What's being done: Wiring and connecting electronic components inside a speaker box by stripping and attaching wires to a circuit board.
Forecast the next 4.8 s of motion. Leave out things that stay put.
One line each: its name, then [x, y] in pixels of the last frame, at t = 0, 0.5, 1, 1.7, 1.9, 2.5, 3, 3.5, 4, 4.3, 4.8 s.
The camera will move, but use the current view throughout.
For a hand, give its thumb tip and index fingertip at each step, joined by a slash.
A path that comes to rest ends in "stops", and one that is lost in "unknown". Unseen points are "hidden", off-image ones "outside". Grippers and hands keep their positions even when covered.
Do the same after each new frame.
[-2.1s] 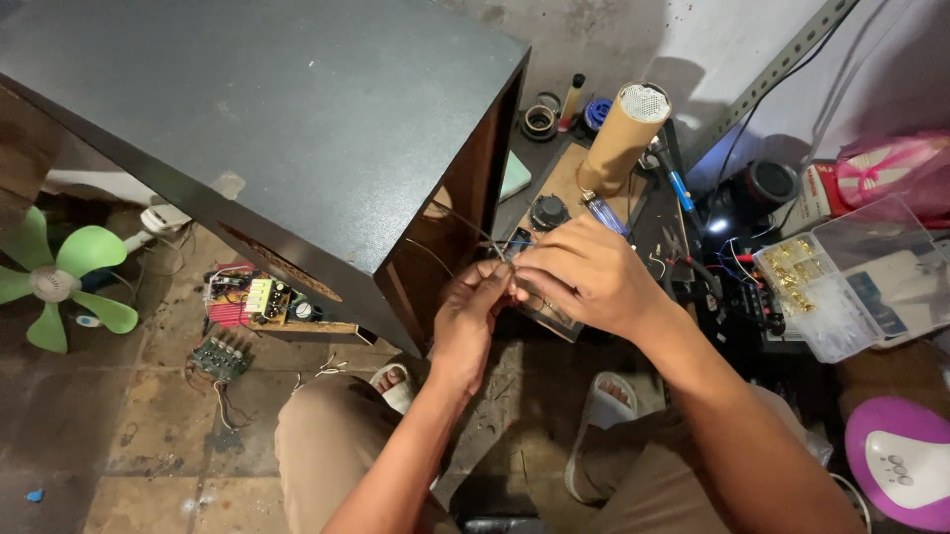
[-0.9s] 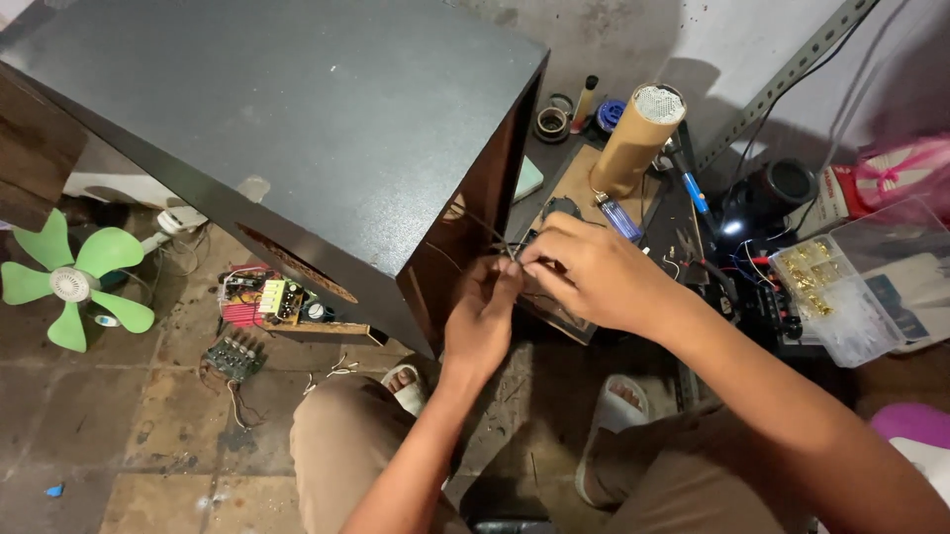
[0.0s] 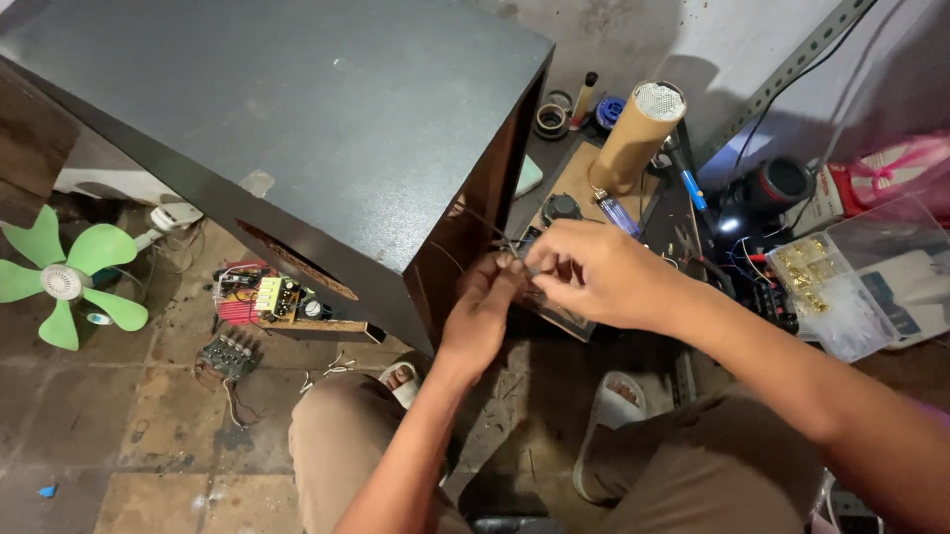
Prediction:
thin grey speaker cable: [496, 231] [494, 232] [500, 230] [494, 231] [492, 231] [494, 231] [494, 246] [497, 247] [504, 248] stops
left hand: [517, 262]/[525, 271] [516, 262]/[525, 284] [516, 265]/[521, 269] [512, 257]/[522, 275] [513, 256]/[524, 278] [516, 256]/[510, 254] [523, 279]/[522, 263] [535, 278]/[535, 267] [529, 273]/[537, 265] [538, 276]/[541, 265] [542, 276]/[545, 264]
right hand: [541, 281]/[536, 267] [531, 262]/[547, 267] [527, 260]/[543, 264] [530, 263]/[537, 266] [527, 269]/[533, 266] [531, 267]/[525, 257] [541, 280]/[532, 266] [543, 281]/[540, 265] [552, 293]/[545, 276] [563, 293]/[557, 278] [561, 290]/[556, 276]

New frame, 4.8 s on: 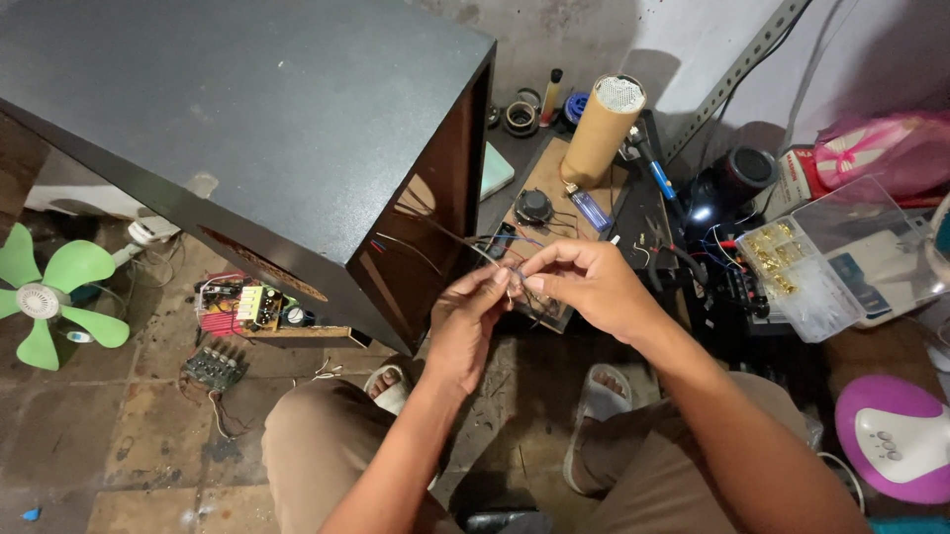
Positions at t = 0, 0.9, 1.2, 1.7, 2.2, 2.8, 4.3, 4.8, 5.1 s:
left hand: [508, 271]/[512, 260] [516, 276]/[508, 258] [510, 271]/[507, 257] [509, 272]/[506, 259] [508, 275]/[507, 259] [503, 275]/[503, 257] [503, 268]/[513, 263] [488, 253]/[502, 250] [492, 247]/[499, 244]
right hand: [527, 283]/[523, 270] [528, 283]/[519, 267] [530, 282]/[519, 270] [524, 284]/[519, 274] [525, 288]/[517, 274] [515, 281]/[509, 278] [504, 276]/[501, 262] [498, 290]/[502, 256] [487, 283]/[494, 248]

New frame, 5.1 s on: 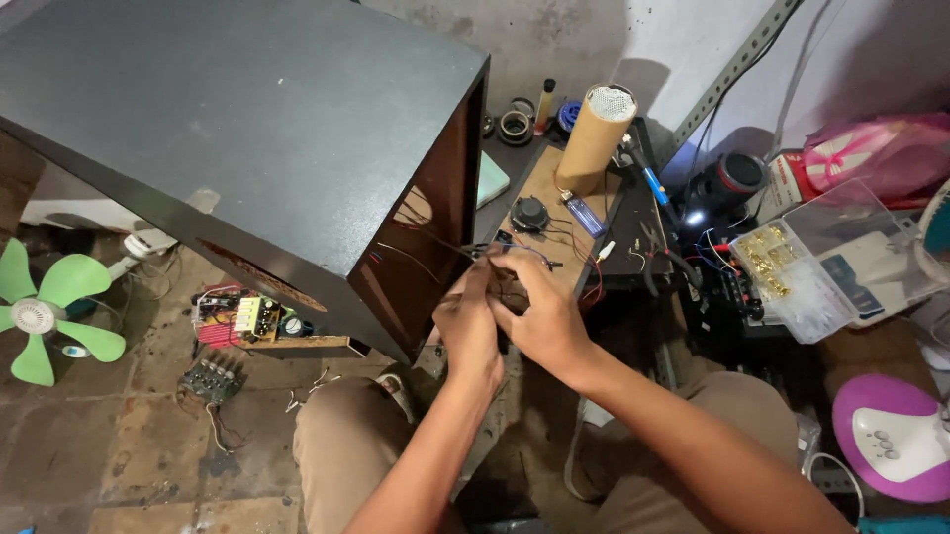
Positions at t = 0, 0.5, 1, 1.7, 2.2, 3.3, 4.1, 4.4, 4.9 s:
left hand: [489, 255]/[496, 252] [481, 257]/[494, 249] [486, 262]/[497, 253] [491, 264]/[493, 275] [490, 266]/[497, 279] [484, 269]/[498, 255] [486, 272]/[496, 262] [484, 279]/[495, 263] [465, 283]/[474, 272]
right hand: [484, 291]/[490, 256] [491, 272]/[487, 269] [500, 274]/[498, 265] [493, 279]/[490, 264] [495, 278]/[493, 265] [492, 283]/[494, 269] [489, 287]/[492, 273] [491, 286]/[493, 282] [485, 285]/[484, 282]

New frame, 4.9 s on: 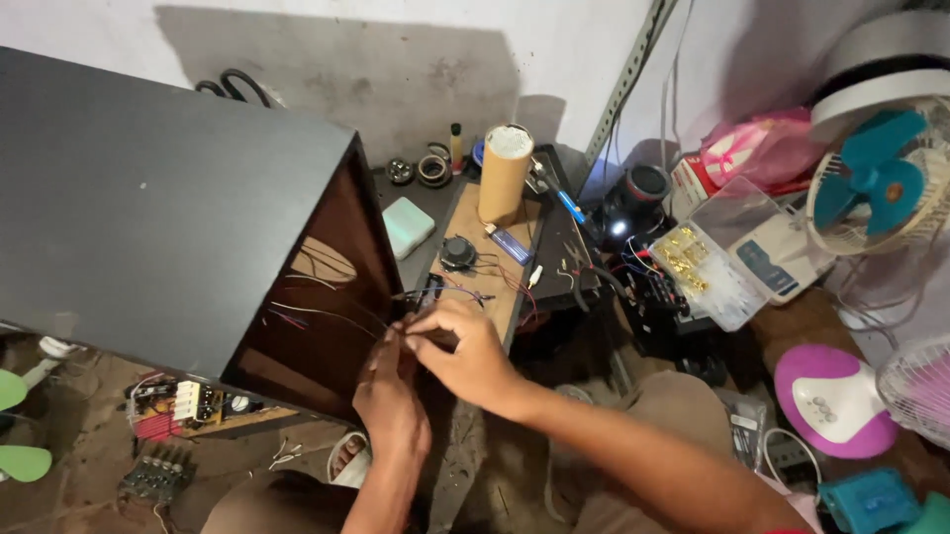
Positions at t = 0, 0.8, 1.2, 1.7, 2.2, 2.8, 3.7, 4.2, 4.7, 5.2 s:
black electrical tape roll: [432, 168] [427, 168] hidden hidden hidden hidden hidden [430, 294] [428, 315] [444, 331]
left hand: [391, 338]/[399, 325] [381, 341]/[397, 329] [379, 346]/[394, 332] [379, 347]/[393, 337] [379, 348]/[394, 336] [374, 345]/[395, 333] [373, 342]/[394, 330] [382, 338]/[404, 326] [388, 317]/[401, 322] [398, 324]/[405, 321]
right hand: [409, 338]/[407, 335] [443, 182]/[434, 183] [441, 212]/[438, 220] [436, 191]/[435, 191] [432, 181]/[428, 188] [412, 176]/[426, 182] [419, 200]/[428, 208] [449, 280]/[442, 291] [438, 329]/[435, 327] [424, 337]/[423, 330]

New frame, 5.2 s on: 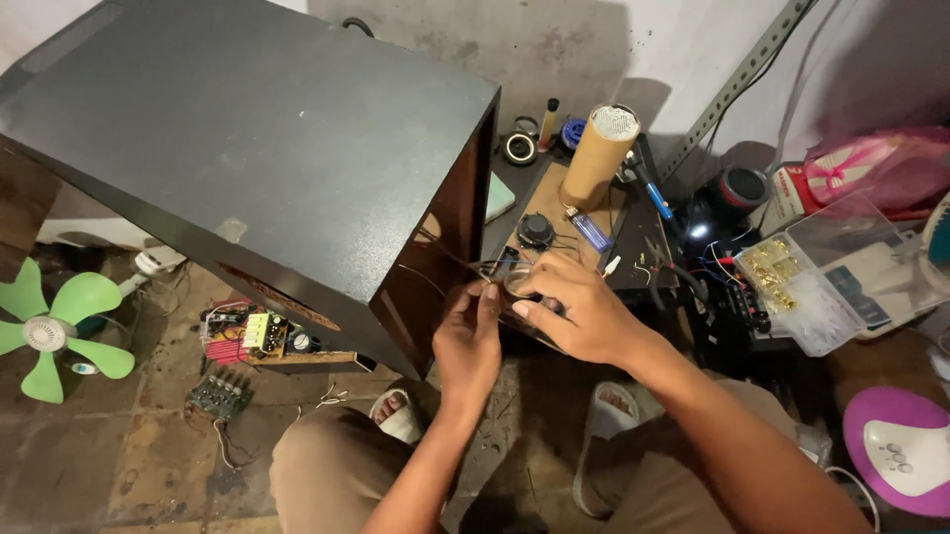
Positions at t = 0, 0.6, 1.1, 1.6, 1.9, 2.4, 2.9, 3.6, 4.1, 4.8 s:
black electrical tape roll: [540, 301] [541, 303] [545, 301] [545, 303] [549, 279] [529, 293] [528, 298] [513, 283] [499, 286] [501, 281]
thin grey speaker cable: [466, 266] [466, 268] [471, 274] [468, 281] [472, 283] [473, 288] [470, 290] [462, 284] stops
left hand: [490, 288]/[493, 286] [489, 291]/[493, 294] [500, 294]/[509, 297] [507, 301]/[514, 309] [500, 310]/[500, 293] [507, 308]/[499, 297] [507, 311]/[501, 304] [499, 310]/[497, 304] [495, 313]/[499, 309] [493, 310]/[490, 309]
right hand: [517, 304]/[516, 297] [519, 303]/[515, 302] [524, 296]/[523, 294] [520, 300]/[516, 295] [541, 286]/[539, 268] [512, 310]/[518, 276] [506, 316]/[507, 283] [497, 304]/[498, 261] [491, 303]/[498, 268] [492, 296]/[498, 266]

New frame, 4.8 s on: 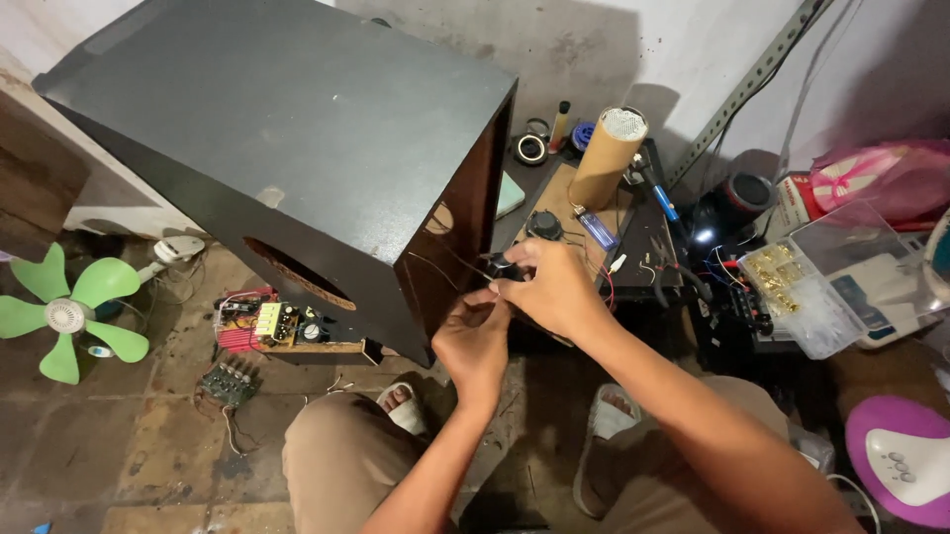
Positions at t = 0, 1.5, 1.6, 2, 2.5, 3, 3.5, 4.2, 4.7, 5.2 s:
left hand: [502, 296]/[499, 295] [491, 275]/[510, 281] [493, 276]/[519, 287] [485, 278]/[520, 293] [489, 281]/[517, 298] [488, 286]/[503, 306] [487, 285]/[499, 284] [478, 284]/[505, 299] [479, 283]/[505, 300] [478, 288]/[498, 302]
right hand: [501, 284]/[508, 256] [495, 282]/[506, 259] [495, 280]/[506, 257] [494, 279]/[504, 256] [491, 277]/[503, 256] [492, 277]/[507, 253] [497, 269]/[510, 250] [486, 273]/[501, 254] [482, 273]/[493, 257] [502, 257]/[499, 256]

